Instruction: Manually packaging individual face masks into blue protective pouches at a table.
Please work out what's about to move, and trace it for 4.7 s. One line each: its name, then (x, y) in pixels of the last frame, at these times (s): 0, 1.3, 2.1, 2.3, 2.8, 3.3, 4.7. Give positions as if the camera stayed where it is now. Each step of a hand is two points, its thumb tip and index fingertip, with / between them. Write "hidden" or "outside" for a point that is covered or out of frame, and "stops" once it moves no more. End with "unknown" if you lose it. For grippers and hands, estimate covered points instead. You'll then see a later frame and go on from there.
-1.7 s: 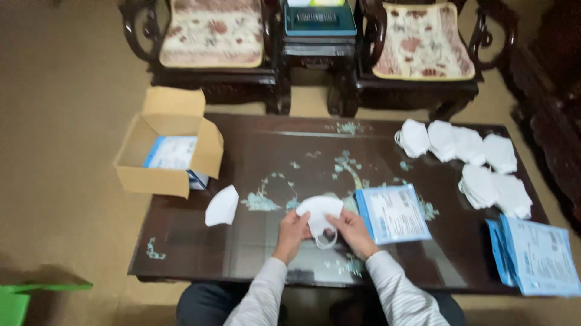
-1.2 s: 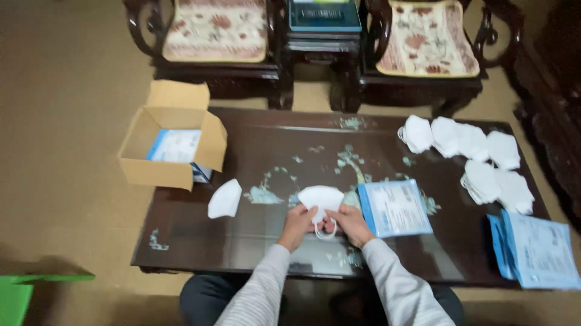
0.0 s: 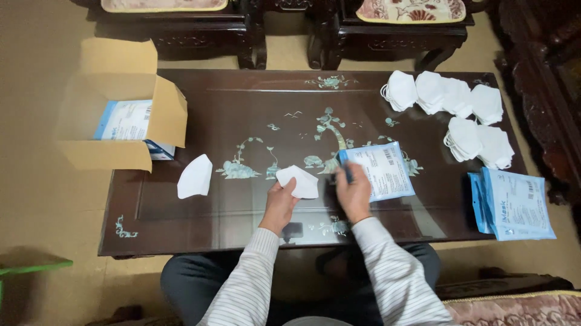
blue mask pouch: (378, 172) (322, 186) (322, 184) (322, 184) (324, 185) (325, 186) (372, 174)
left hand: (296, 177)/(294, 174) (293, 180)/(294, 183) (316, 183)/(309, 182) (317, 182)/(311, 180) (325, 175)/(304, 179) (288, 183)/(282, 180) (198, 187)/(182, 183)
right hand: (339, 168)/(344, 163) (318, 186)/(328, 171) (320, 189)/(327, 167) (318, 190)/(325, 167) (318, 190)/(323, 168) (316, 190)/(326, 168) (361, 177)/(376, 159)

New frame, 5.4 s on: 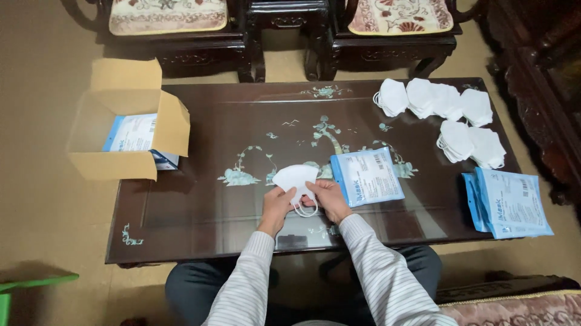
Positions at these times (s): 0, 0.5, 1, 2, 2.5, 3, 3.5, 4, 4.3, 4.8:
white folded face mask: (296, 180) (297, 177) (299, 197) (295, 190) (309, 195) (293, 192) hidden hidden hidden hidden
blue mask pouch: (368, 177) (368, 177) (368, 177) (367, 176) (342, 180) (324, 188) stops
left hand: (296, 186)/(292, 186) (299, 189)/(296, 188) (294, 190)/(297, 189) (293, 184)/(293, 183) (312, 188)/(310, 190) (299, 183)/(298, 188) (294, 162)/(312, 173) (322, 181)/(318, 184) (326, 176)/(309, 184) (320, 184)/(311, 185)
right hand: (306, 183)/(304, 187) (303, 186)/(304, 189) (308, 190)/(308, 184) (344, 182)/(351, 180) (330, 190)/(332, 188) (302, 201)/(309, 195) (324, 192)/(332, 170) (322, 193)/(329, 171) (323, 194)/(327, 172) (321, 196)/(324, 174)

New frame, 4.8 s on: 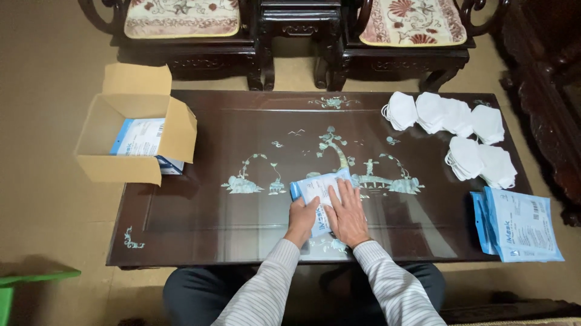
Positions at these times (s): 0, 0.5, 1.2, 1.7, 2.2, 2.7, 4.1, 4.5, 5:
blue mask pouch: (325, 201) (325, 200) (119, 115) (151, 136) (137, 135) stops
stack of white face masks: (464, 158) (464, 158) (464, 158) (464, 158) (464, 158) (470, 143) (309, 184) (203, 180) (203, 179)
left hand: (324, 196)/(315, 195) (312, 199)/(290, 191) (93, 117)/(93, 116) (169, 149)/(169, 135) (154, 131)/(150, 117) (271, 196)/(261, 186) (312, 194)/(293, 184) (203, 187)/(180, 179) (202, 190)/(185, 186)
right hand: (325, 207)/(328, 186) (325, 203)/(332, 185) (353, 205)/(364, 188) (346, 197)/(356, 182) (342, 201)/(357, 188) (458, 161)/(472, 150) (309, 184)/(313, 183) (352, 204)/(369, 189) (351, 209)/(366, 193)

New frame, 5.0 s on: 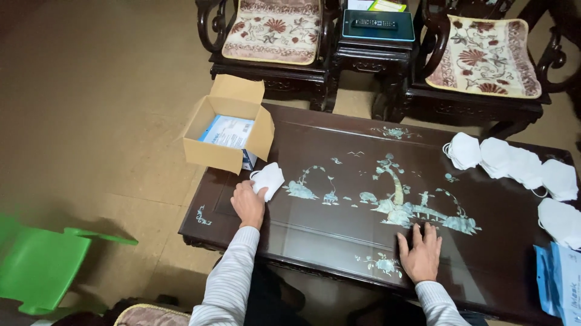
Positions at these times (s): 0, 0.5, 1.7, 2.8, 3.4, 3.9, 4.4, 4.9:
white folded face mask: hidden (318, 191) (360, 221) (353, 221) (352, 224) (355, 226) (366, 237) (352, 224)
blue mask pouch: (568, 283) (568, 283) (568, 283) outside (433, 226) (425, 221) (400, 226) (369, 226)
left hand: (265, 189)/(252, 183) (309, 196)/(303, 191) (356, 225)/(354, 221) (354, 218)/(351, 215) (356, 218)/(352, 216) (358, 219)/(352, 218) (370, 233)/(364, 231) (354, 199)/(348, 215)
right hand: (400, 237)/(416, 225) (403, 224)/(413, 217) (367, 224)/(364, 220) (559, 292)/(555, 293) (416, 234)/(424, 235) (403, 235)/(409, 232) (384, 236)/(388, 236) (370, 226)/(380, 213)

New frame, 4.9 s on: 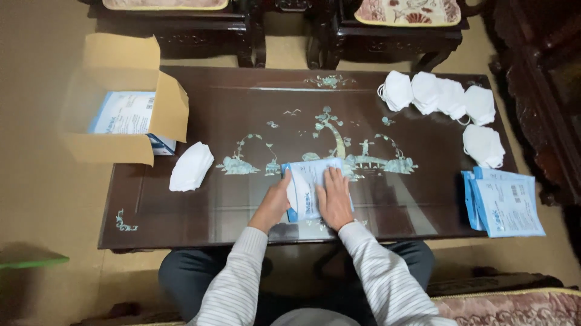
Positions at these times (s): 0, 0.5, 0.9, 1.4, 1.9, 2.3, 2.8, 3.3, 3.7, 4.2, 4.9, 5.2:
blue mask pouch: (316, 188) (316, 186) (316, 187) (315, 188) (370, 174) (382, 174) stops
white folded face mask: hidden hidden hidden hidden hidden hidden hidden (193, 158) (293, 177) (298, 168) (296, 186) (296, 184)
left hand: (294, 166)/(292, 181) (316, 186)/(306, 182) (311, 184)/(302, 183) (273, 180)/(267, 176) (273, 181)/(270, 179) (268, 178)/(265, 174) (194, 174)/(174, 166) (196, 167)/(190, 166) (286, 175)/(281, 175) (297, 182)/(293, 183) (276, 170)/(293, 171) (299, 178)/(293, 178)
right hand: (318, 186)/(326, 170) (318, 189)/(325, 171) (312, 191)/(317, 172) (306, 193)/(313, 174) (368, 183)/(367, 163) (370, 174)/(380, 162) (369, 172)/(380, 160) (373, 173)/(387, 162) (301, 181)/(301, 181) (304, 181)/(303, 185) (307, 182)/(311, 178) (311, 182)/(315, 178)

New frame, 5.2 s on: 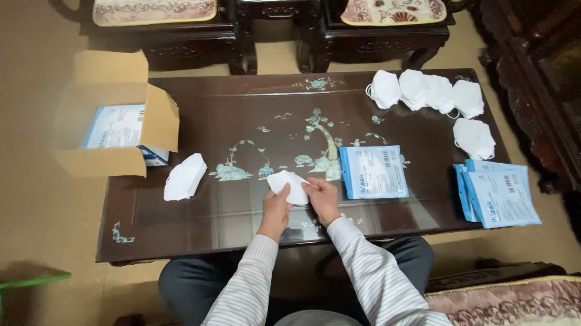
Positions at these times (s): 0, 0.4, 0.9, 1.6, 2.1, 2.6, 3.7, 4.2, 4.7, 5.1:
blue mask pouch: (374, 172) (374, 172) (336, 177) (321, 184) (322, 185) (321, 185) (347, 176) (374, 175) stops
white folded face mask: (289, 187) (287, 186) (304, 193) (294, 188) hidden hidden hidden hidden hidden hidden
left hand: (290, 181)/(285, 181) (288, 182)/(285, 182) (308, 188)/(305, 188) (290, 183)/(289, 184) (318, 184)/(312, 186) (314, 183)/(308, 183) (280, 189)/(275, 183) (184, 186)/(168, 178) stops
right hand: (304, 183)/(308, 180) (345, 176)/(360, 167) (322, 188)/(323, 187) (322, 183)/(327, 166) (320, 188)/(324, 168) (317, 189)/(322, 169) (338, 181)/(339, 165) (362, 177)/(367, 162) stops

